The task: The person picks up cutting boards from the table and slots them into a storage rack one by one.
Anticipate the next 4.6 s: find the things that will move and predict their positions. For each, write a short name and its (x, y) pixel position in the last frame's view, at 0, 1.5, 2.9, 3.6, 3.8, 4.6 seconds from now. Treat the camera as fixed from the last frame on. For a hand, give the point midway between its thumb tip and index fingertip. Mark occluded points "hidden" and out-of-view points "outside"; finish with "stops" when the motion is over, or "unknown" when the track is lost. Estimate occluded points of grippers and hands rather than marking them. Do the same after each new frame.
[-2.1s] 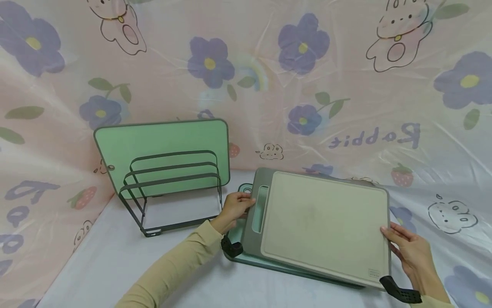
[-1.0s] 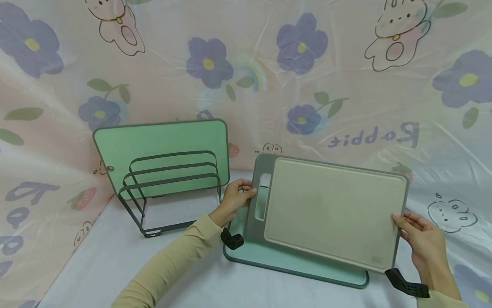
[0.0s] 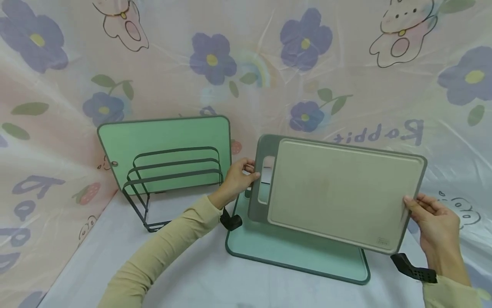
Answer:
beige cutting board with grey handle: (334, 192) (322, 160) (296, 146) (273, 139) (265, 138) (241, 138)
left hand: (261, 171) (245, 148) (220, 137) (204, 135) (198, 134) (173, 135)
right hand: (414, 198) (402, 165) (367, 146) (343, 137) (336, 135) (310, 133)

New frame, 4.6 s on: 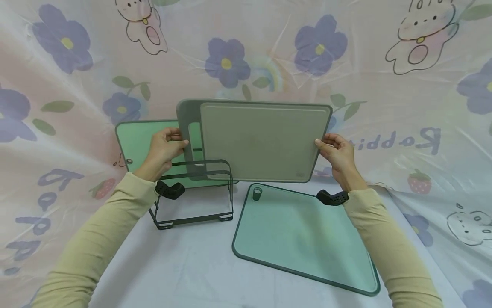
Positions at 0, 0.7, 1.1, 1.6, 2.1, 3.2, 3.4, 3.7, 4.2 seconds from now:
beige cutting board with grey handle: (252, 140) (231, 140) (218, 139) (201, 143) (188, 147) (178, 159) (177, 162) (177, 165) (176, 166)
left hand: (186, 136) (164, 135) (150, 135) (132, 140) (119, 146) (111, 160) (110, 162) stops
right hand: (321, 138) (300, 138) (289, 136) (273, 138) (260, 141) (247, 151) (246, 152) stops

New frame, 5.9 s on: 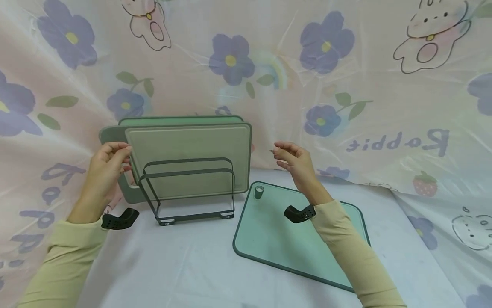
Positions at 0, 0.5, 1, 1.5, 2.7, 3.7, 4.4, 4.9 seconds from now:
left hand: (130, 146) (171, 145) (209, 154) (234, 163) (261, 194) (260, 204) stops
right hand: (277, 147) (309, 147) (342, 162) (361, 181) (379, 214) (374, 235) stops

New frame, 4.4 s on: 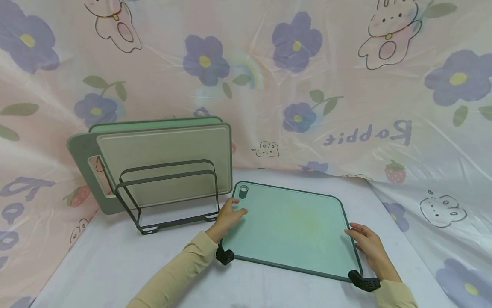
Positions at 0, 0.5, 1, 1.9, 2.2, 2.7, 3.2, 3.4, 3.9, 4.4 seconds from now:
teal cutting board with round hole: (290, 228) (292, 228) (296, 231) (301, 233) (302, 231) (304, 229) (307, 227) (310, 227) (317, 223) (324, 213)
left hand: (245, 207) (245, 206) (246, 208) (242, 205) (242, 205) (243, 204) (246, 202) (248, 201) (251, 196) (253, 189)
right hand: (352, 228) (352, 226) (353, 224) (363, 231) (365, 231) (369, 229) (377, 226) (379, 224) (389, 219) (400, 215)

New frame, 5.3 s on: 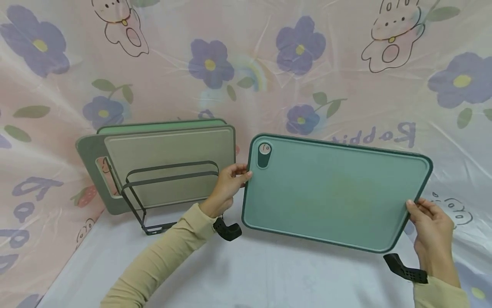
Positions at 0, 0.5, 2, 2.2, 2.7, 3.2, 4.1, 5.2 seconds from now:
teal cutting board with round hole: (332, 192) (330, 177) (298, 155) (292, 153) (274, 153) (261, 154) (230, 156) (190, 161)
left hand: (254, 172) (249, 158) (218, 144) (213, 144) (197, 145) (183, 148) (152, 153) (106, 161)

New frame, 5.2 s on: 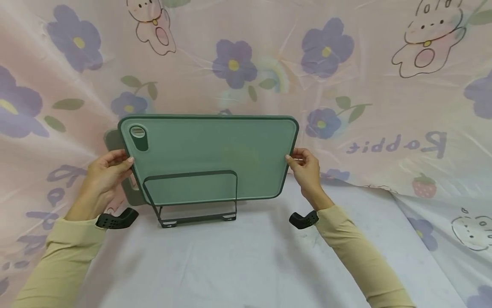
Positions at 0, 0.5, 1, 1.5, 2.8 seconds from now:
teal cutting board with round hole: (210, 159) (195, 164) (187, 168) stops
left hand: (132, 155) (116, 160) (110, 165) (110, 166) (101, 166)
right hand: (291, 155) (276, 157) (268, 160) (267, 160) (273, 158)

